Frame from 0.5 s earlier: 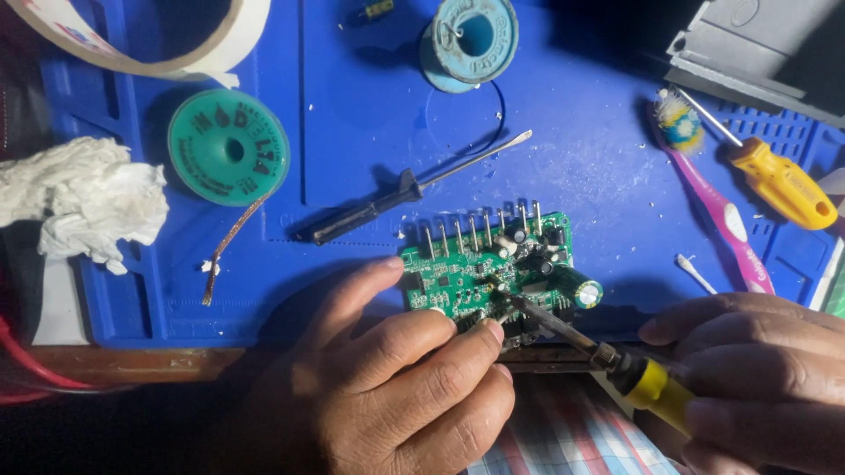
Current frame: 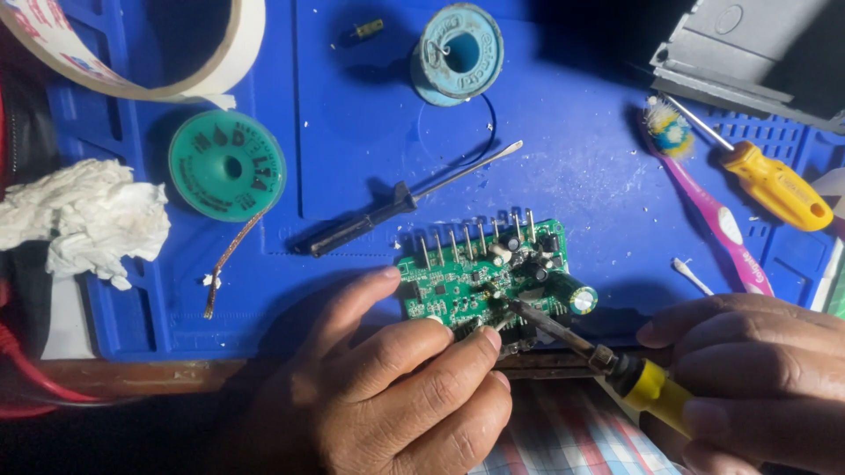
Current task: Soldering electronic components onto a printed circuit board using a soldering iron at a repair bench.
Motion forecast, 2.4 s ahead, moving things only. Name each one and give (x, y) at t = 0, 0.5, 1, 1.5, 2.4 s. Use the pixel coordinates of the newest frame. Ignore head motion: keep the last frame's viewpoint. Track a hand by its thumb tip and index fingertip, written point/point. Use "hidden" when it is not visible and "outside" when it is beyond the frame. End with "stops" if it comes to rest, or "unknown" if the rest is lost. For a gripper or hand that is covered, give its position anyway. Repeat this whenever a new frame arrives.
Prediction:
right hand: (662, 444)/(698, 417) (678, 447)/(693, 410) (687, 439)/(692, 401) (689, 436)/(689, 402) (669, 439)/(693, 410)

